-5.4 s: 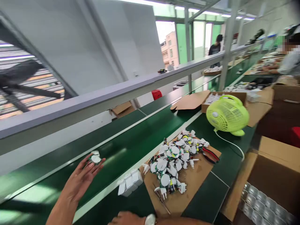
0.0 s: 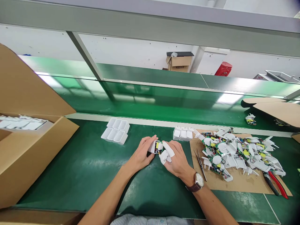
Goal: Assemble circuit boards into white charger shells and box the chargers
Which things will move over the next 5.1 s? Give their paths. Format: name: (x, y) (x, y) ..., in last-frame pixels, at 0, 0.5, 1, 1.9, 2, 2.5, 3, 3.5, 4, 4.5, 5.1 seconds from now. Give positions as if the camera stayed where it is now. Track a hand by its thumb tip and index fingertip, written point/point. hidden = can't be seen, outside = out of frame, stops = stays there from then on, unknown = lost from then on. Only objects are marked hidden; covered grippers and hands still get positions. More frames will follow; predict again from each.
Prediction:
circuit board with white plug cap: (161, 149) (160, 150) (160, 150) (159, 152) (158, 154) (153, 146) (153, 150) (154, 155) (160, 151) (162, 153) (161, 149)
white charger shell: (153, 147) (153, 148) (153, 148) (154, 149) (154, 150) (157, 148) (158, 150) (158, 153) (151, 151) (153, 151) (150, 146)
left hand: (152, 152)/(157, 136) (153, 152)/(158, 140) (153, 152)/(158, 140) (155, 153)/(159, 141) (156, 157)/(160, 142) (154, 150)/(154, 136) (151, 153)/(153, 138) (158, 162)/(160, 142) (154, 155)/(155, 144) (155, 157)/(157, 144) (153, 153)/(152, 140)
right hand: (165, 155)/(163, 141) (165, 155)/(162, 143) (165, 155)/(162, 142) (163, 156)/(159, 144) (161, 157)/(159, 145) (163, 152)/(162, 140) (166, 153)/(161, 142) (166, 152)/(161, 143) (158, 160)/(158, 144) (162, 159)/(161, 144) (164, 158)/(163, 143)

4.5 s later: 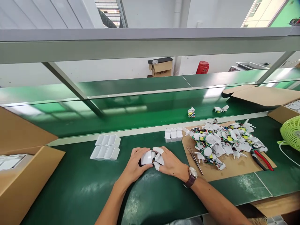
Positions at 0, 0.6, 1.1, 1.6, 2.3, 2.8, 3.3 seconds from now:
circuit board with white plug cap: (156, 157) (153, 155) (153, 154) (153, 154) (153, 154) (152, 160) (147, 151)
left hand: (150, 163)/(149, 150) (147, 160)/(144, 147) (148, 160)/(146, 148) (148, 160)/(147, 148) (148, 160)/(147, 148) (151, 163)/(150, 150) (147, 158)/(144, 142)
right hand: (157, 164)/(153, 149) (158, 162)/(153, 148) (157, 163)/(152, 147) (158, 163)/(153, 147) (157, 162)/(153, 145) (155, 164)/(150, 150) (154, 161)/(148, 155)

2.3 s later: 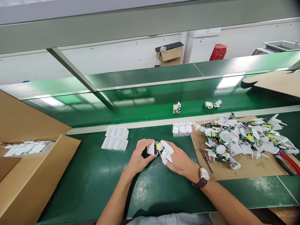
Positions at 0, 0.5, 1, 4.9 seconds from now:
circuit board with white plug cap: (160, 149) (160, 154) (155, 144) hidden
left hand: (155, 154)/(154, 142) (158, 156)/(157, 144) (155, 152)/(152, 135) (151, 167)/(137, 132)
right hand: (165, 157)/(161, 140) (163, 158)/(158, 144) (161, 156)/(155, 149) unknown

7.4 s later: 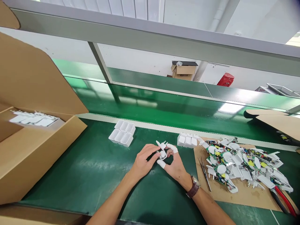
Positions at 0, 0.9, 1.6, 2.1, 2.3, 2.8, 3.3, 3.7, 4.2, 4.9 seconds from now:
circuit board with white plug cap: (162, 149) (161, 154) (177, 134) (180, 133) (177, 134) (176, 134) hidden hidden hidden hidden
white charger shell: (163, 155) (159, 159) (174, 140) stops
white charger shell: (127, 139) (127, 139) (127, 139) (127, 139) (127, 139) (127, 139) (127, 139) (129, 143) (133, 143) (140, 150)
circuit board with white plug cap: hidden hidden hidden hidden hidden hidden hidden hidden (281, 166) (158, 169)
left hand: (158, 154)/(161, 147) (164, 164)/(163, 160) (178, 143)/(176, 139) (179, 144)/(179, 135) (176, 144)/(173, 130) (176, 146)/(172, 132) (129, 141)/(126, 136) (135, 142)/(134, 143) (132, 144)/(131, 147) (142, 151)/(138, 155)
right hand: (161, 159)/(165, 146) (158, 168)/(164, 142) (156, 167)/(156, 162) (162, 162)/(161, 159) (190, 147)/(192, 139) (197, 143)/(198, 135) (206, 142)/(212, 132) (265, 153)/(267, 144) (275, 162)/(268, 154) (169, 180)/(166, 172)

